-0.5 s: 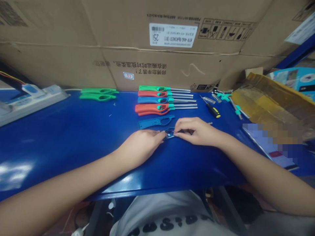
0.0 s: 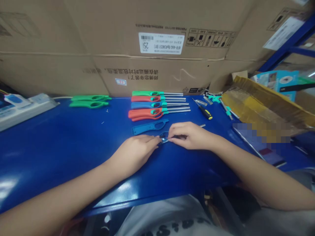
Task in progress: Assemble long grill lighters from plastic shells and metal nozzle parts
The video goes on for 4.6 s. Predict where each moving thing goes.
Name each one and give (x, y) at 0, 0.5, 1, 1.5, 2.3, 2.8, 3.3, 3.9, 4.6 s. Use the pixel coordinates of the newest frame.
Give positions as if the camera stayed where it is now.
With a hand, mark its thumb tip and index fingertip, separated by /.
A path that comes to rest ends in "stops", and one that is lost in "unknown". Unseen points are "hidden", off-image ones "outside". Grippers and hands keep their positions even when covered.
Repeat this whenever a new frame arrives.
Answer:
small teal plastic trigger: hidden hidden hidden hidden (217, 97) (216, 109) (201, 114) (177, 122) (176, 123)
left hand: (158, 147)/(162, 142) (154, 142)/(160, 139) (154, 141)/(161, 139) (154, 140)/(161, 138) (154, 140)/(161, 139) (153, 140)/(160, 139) (153, 142)/(160, 140) (158, 141)/(156, 140) (158, 144)/(160, 135)
right hand: (172, 140)/(169, 142) (174, 143)/(167, 141) (209, 124)/(217, 128) (219, 117)/(220, 120) (214, 108)/(210, 103) (215, 113)/(213, 108) (185, 110)/(177, 106) (177, 122)/(171, 121) (179, 126)/(180, 126)

